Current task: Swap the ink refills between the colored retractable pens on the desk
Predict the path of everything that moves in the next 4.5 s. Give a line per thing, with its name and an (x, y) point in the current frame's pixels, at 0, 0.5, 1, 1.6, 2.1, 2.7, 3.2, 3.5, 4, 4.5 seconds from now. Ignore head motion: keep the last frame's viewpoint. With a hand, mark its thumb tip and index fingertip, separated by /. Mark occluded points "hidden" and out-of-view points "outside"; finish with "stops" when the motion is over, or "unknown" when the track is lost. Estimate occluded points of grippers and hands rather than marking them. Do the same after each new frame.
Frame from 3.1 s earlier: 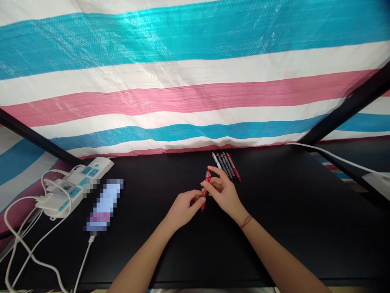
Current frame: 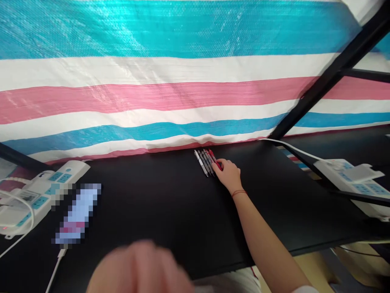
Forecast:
bunch of colored pens: (205, 163) (205, 163) (207, 161) (199, 159) (192, 161) (188, 172) (187, 171) (187, 174) (185, 176) (187, 178)
right hand: (215, 164)/(216, 163) (225, 159)/(221, 163) (210, 162)/(213, 160) (201, 168)/(203, 163) (187, 166)/(187, 163) (180, 175)/(179, 172) (179, 176)/(181, 170) (178, 176)/(181, 170) (175, 179)/(179, 177) (180, 172)/(180, 172)

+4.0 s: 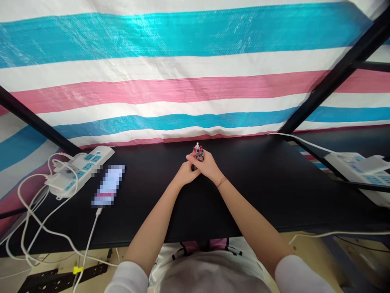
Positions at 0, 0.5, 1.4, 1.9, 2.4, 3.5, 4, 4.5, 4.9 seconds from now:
bunch of colored pens: (197, 155) (198, 158) (198, 168) (200, 170) (196, 166) (194, 168) stops
gray retractable pen: hidden hidden (207, 173) (204, 174) (203, 170) (206, 154) (200, 151) (196, 154) (195, 153)
gray retractable pen: hidden hidden (204, 172) (202, 173) (200, 167) stops
left hand: (202, 169)/(203, 158) (202, 167)/(201, 166) (192, 163)/(190, 157) (201, 168)/(199, 157) (208, 181)/(202, 160) (199, 170)/(197, 160) (186, 157)/(190, 154) (181, 157)/(184, 161) (182, 157)/(184, 159)
right hand: (188, 158)/(191, 157) (192, 152)/(192, 154) (200, 158)/(201, 155) (202, 160)/(200, 158) (202, 161)/(199, 159) (210, 146)/(216, 145) (211, 140)/(211, 153) (206, 146)/(210, 159) (205, 146)/(211, 158)

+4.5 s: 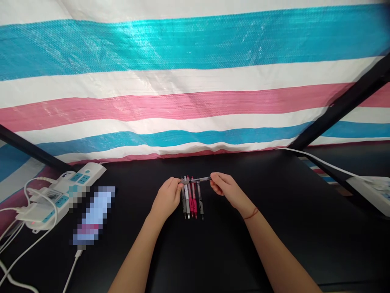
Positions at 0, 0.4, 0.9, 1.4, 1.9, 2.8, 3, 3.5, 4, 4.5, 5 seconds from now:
gray retractable pen: (198, 180) (197, 179) (192, 177) (188, 181) (187, 183) (186, 180) (189, 177) (197, 172) (199, 178) (199, 180) (198, 175)
left hand: (181, 183)/(183, 187) (181, 183)/(184, 184) (174, 176)/(175, 173) (171, 175)/(170, 175) (172, 176)/(172, 176) (170, 175)/(169, 176) (171, 175)/(172, 175) (181, 183)/(181, 179) stops
right hand: (210, 173)/(214, 187) (209, 173)/(215, 186) (205, 174)/(210, 188) (199, 179)/(204, 193) (197, 186)/(205, 199) (198, 186)/(192, 188) (202, 180)/(197, 177) (213, 170)/(212, 172) (214, 169)/(213, 177) (212, 171)/(215, 180) (211, 172)/(211, 173)

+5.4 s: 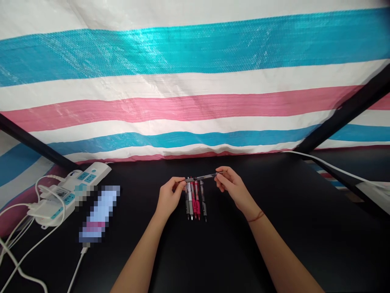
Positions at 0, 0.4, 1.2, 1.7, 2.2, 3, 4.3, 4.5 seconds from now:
left hand: (184, 182)/(186, 181) (183, 181)/(185, 180) (180, 176)/(182, 177) stops
right hand: (217, 172)/(217, 174) (218, 172)/(219, 173) (229, 175)/(227, 174) (227, 171)/(228, 171) (230, 169)/(231, 170) (217, 173)/(215, 177) (212, 182)/(210, 178) (212, 181)/(210, 182)

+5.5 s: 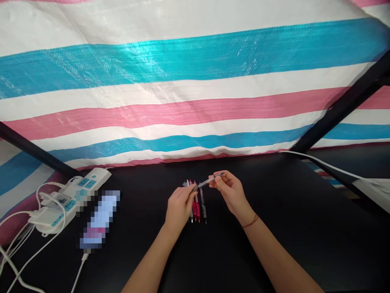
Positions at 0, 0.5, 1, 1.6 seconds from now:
gray retractable pen: (204, 182) (209, 188) (208, 195) (210, 197)
left hand: (194, 192)/(198, 185) (207, 199)/(211, 193) (210, 201)/(209, 200) (214, 202)/(212, 202)
right hand: (215, 176)/(213, 176) (212, 178)/(213, 172) (208, 184)/(206, 174) (207, 184)/(208, 175)

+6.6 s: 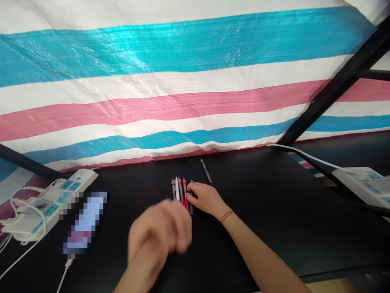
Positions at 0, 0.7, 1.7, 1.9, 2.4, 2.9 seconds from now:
gray retractable pen: (191, 198) (192, 180) (182, 180) (180, 181) (176, 183) (176, 182)
left hand: (167, 226)/(170, 239) (184, 192)/(189, 183) (163, 178)/(166, 178) (161, 178)/(164, 177) (155, 176)/(157, 178) (156, 177)/(158, 179)
right hand: (190, 194)/(190, 196) (194, 178)/(198, 187) (195, 173)/(201, 189) (193, 176)/(196, 192) (187, 186)/(186, 189) (187, 185)/(189, 182)

